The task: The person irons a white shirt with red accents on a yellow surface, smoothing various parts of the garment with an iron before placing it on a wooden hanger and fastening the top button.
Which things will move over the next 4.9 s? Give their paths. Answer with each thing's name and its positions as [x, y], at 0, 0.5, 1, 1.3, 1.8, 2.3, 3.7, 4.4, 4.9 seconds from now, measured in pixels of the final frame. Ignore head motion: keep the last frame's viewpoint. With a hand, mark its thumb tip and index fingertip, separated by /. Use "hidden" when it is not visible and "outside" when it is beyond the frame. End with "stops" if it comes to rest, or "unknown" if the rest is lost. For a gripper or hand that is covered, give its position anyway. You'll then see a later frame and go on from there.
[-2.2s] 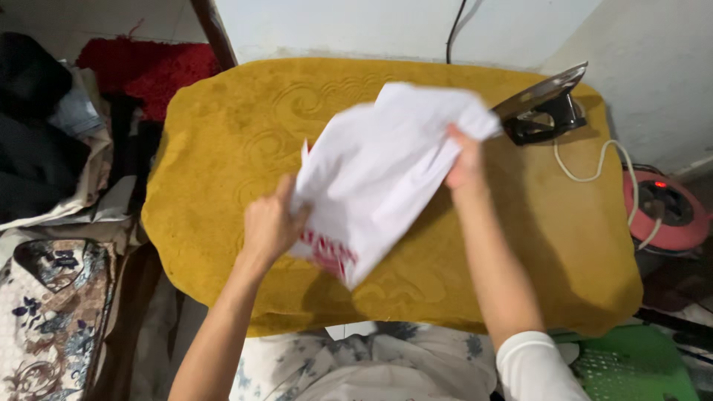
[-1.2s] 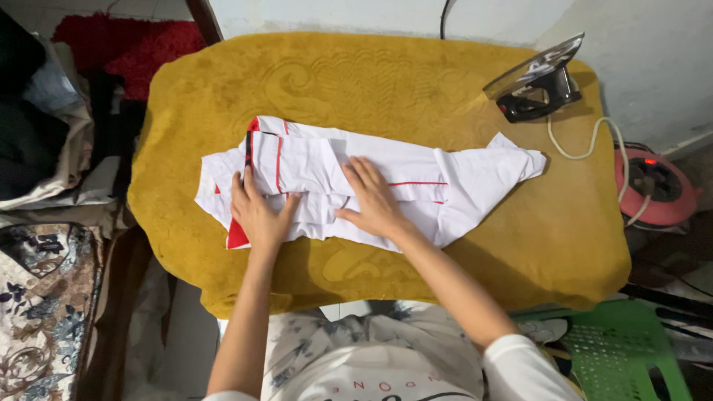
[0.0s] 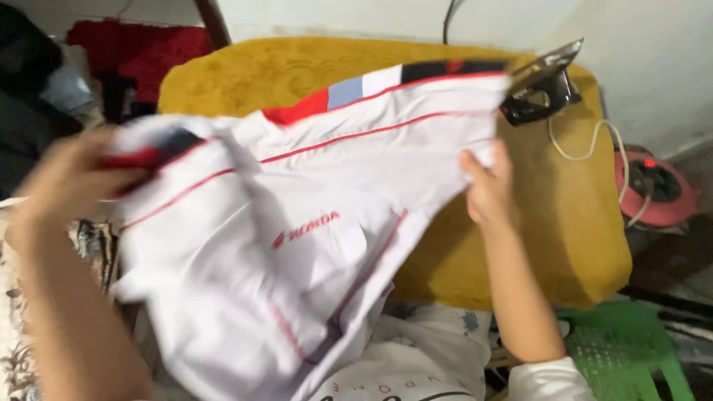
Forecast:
white shirt with red accents: [295, 223] [317, 233] [317, 227] [321, 231] [310, 222] [320, 218] [316, 234] [304, 240] [305, 240]
black and chrome clothes iron: [543, 86] [543, 86] [543, 86] [543, 86] [543, 86] [496, 101] [415, 195] [367, 194] [407, 191]
left hand: [150, 181]/[143, 166] [297, 152]/[295, 132] [283, 144]/[283, 136] [345, 173]/[349, 153] [420, 150]/[412, 143] [392, 214]/[402, 212] [314, 180]/[302, 152] [253, 194]/[253, 173] [224, 159]/[228, 144]
right hand: [460, 155]/[467, 139] [433, 147]/[451, 143] [420, 146]/[432, 130] [383, 192]/[409, 159] [419, 188]/[470, 158] [496, 106]/[511, 101] [398, 199]/[424, 188] [351, 203]/[371, 187] [393, 191]/[412, 177]

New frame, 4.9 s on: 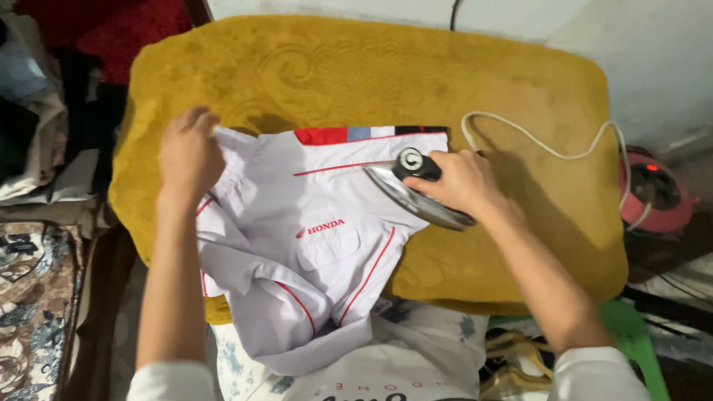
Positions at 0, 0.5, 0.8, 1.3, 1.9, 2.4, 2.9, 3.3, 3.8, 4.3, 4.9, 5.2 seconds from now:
white shirt with red accents: [306, 234] [306, 233] [302, 227] [298, 227] [297, 225] [301, 218] [302, 224] [302, 217] [322, 217] [328, 210] [315, 214] [321, 223]
black and chrome clothes iron: [423, 187] [297, 156] [312, 158] [408, 153] [364, 149] [462, 155] [538, 159] [538, 159] [538, 159] [538, 159] [460, 143] [337, 134]
left hand: [211, 141]/[215, 122] [222, 130]/[213, 129] [221, 129]/[214, 132] [216, 127]/[208, 127] [244, 135]/[237, 113] [243, 131]/[231, 121] [287, 127]/[280, 124] [297, 117]/[288, 107] [279, 127]/[263, 108] [348, 159]/[335, 123] [263, 112]/[258, 100] [252, 126]/[239, 125]
right hand: [406, 183]/[426, 167] [273, 148]/[299, 136] [285, 157]/[312, 143] [389, 153]/[413, 141] [343, 155]/[362, 135] [445, 144]/[469, 139] [432, 121]/[456, 114] [433, 125]/[449, 124] [448, 125]/[465, 105] [437, 177]/[462, 144] [445, 140]/[473, 132] [312, 134]/[340, 120]

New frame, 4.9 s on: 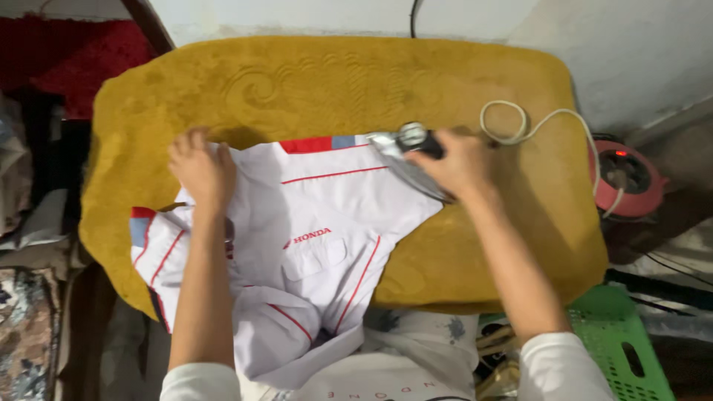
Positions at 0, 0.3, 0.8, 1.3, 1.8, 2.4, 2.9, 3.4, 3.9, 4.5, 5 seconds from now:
white shirt with red accents: [290, 245] [300, 252] [294, 252] [290, 249] [285, 251] [303, 251] [294, 176] [318, 142] [301, 152] [298, 164] [292, 154]
black and chrome clothes iron: [421, 162] [299, 166] [330, 163] [406, 176] [356, 176] [526, 165] [526, 165] [526, 165] [526, 165] [502, 162] [360, 229]
left hand: [229, 150]/[222, 140] [222, 164]/[209, 163] [213, 160]/[204, 165] [209, 158]/[201, 163] [207, 161]/[199, 166] [261, 211]/[217, 175] [220, 105]/[210, 74] [267, 207]/[284, 192] [308, 233]/[312, 215] [340, 275]/[342, 229] [259, 279]/[272, 265]
right hand: [407, 159]/[435, 148] [277, 167]/[304, 151] [311, 157]/[340, 150] [397, 180]/[416, 159] [342, 176]/[365, 159] [471, 145]/[473, 123] [442, 82]/[445, 64] [468, 179]/[468, 152] [422, 195]/[415, 171] [500, 139]/[527, 141] [339, 238]/[373, 215]

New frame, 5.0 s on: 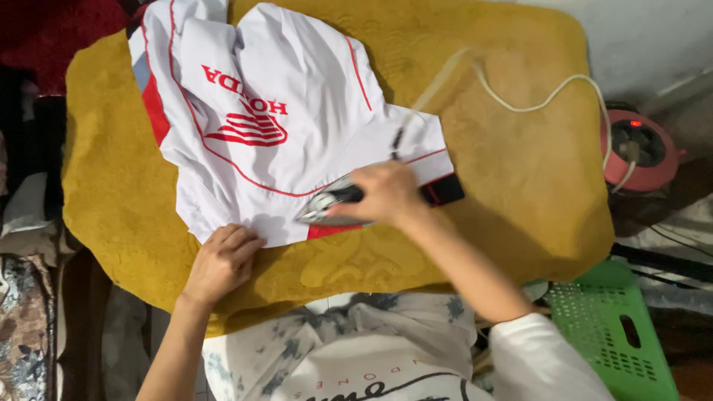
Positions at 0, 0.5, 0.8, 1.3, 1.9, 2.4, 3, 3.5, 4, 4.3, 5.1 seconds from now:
white shirt with red accents: [278, 125] [282, 132] [285, 131] [282, 132] [283, 141] [283, 133] [283, 131] [285, 134] [288, 133] [283, 154] [336, 118]
black and chrome clothes iron: [348, 203] [421, 185] [337, 226] [418, 185] [382, 155] [389, 147] [440, 126] [391, 152] [501, 112] [487, 107] [487, 107]
left hand: [248, 256]/[261, 242] [239, 268]/[250, 253] [235, 257]/[247, 250] [238, 258]/[248, 252] [235, 266]/[241, 261] [306, 217]/[289, 170] [307, 217]/[291, 171] [306, 218]/[291, 173] [222, 146]/[149, 135] [220, 161]/[195, 147] [339, 195]/[285, 134]
right hand: [329, 213]/[365, 189] [411, 178]/[435, 164] [322, 235]/[356, 214] [402, 175]/[431, 160] [371, 140]/[392, 136] [381, 132]/[399, 126] [442, 99]/[454, 104] [384, 138]/[404, 137] [471, 79]/[489, 70] [245, 104]/[245, 90] [418, 53]/[414, 48]

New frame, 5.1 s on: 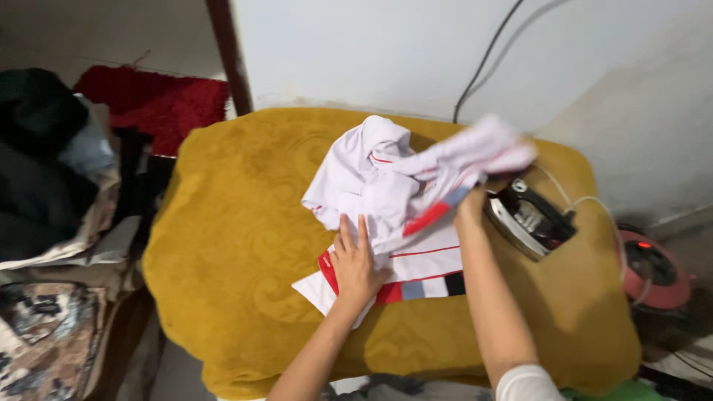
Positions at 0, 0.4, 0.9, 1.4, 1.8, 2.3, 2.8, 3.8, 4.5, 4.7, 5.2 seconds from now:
white shirt with red accents: [396, 206] [325, 146] [305, 217] [314, 208] [309, 181] [334, 155] [298, 133] [301, 218] [301, 217] [311, 213] [309, 212]
left hand: [390, 275]/[355, 214] [281, 139]/[288, 115] [319, 298]/[333, 261] [307, 264]/[284, 203] [278, 178]/[291, 155] [272, 157]/[304, 143] [195, 133]/[206, 135] [353, 185]/[348, 164] [339, 240]/[344, 216] [285, 280]/[276, 272] [290, 299]/[273, 294]
right hand: [470, 163]/[466, 159] [399, 118]/[392, 121] [469, 198]/[436, 195] [462, 212]/[464, 210] [441, 196]/[434, 192] [468, 200]/[465, 198] [521, 123]/[512, 130] [447, 212]/[449, 208] [418, 232]/[426, 202] [418, 238]/[426, 207] [420, 273]/[427, 232]

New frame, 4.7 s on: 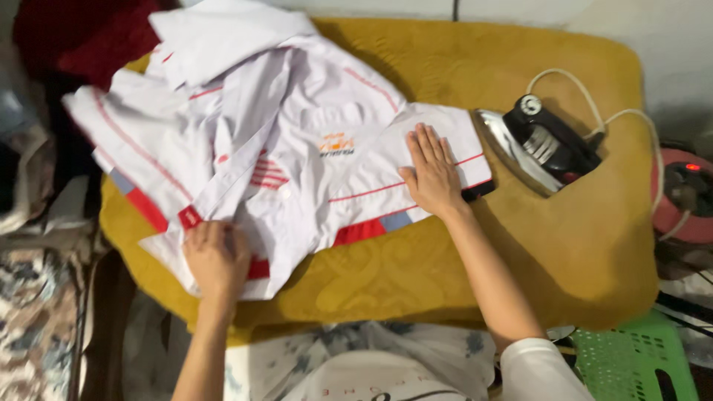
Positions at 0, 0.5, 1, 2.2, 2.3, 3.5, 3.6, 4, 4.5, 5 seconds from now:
black and chrome clothes iron: [539, 145] [539, 145] [539, 145] [436, 228] [395, 251] [442, 182] [443, 176] [444, 210] [414, 215] [410, 181]
left hand: [245, 228]/[234, 220] [256, 245]/[239, 240] [281, 275]/[306, 244] [263, 255]/[248, 262] [267, 259]/[252, 270] [266, 269]/[271, 259] [276, 246]/[280, 238] [323, 206]/[325, 173] stops
right hand: [401, 170]/[411, 133] [401, 211]/[409, 164] [478, 210]/[466, 189] [437, 195]/[441, 196] [383, 214]/[397, 218] [438, 140]/[446, 151] [441, 136]/[449, 149] [440, 186]/[446, 192] [410, 195]/[424, 197] [407, 162]/[423, 164]

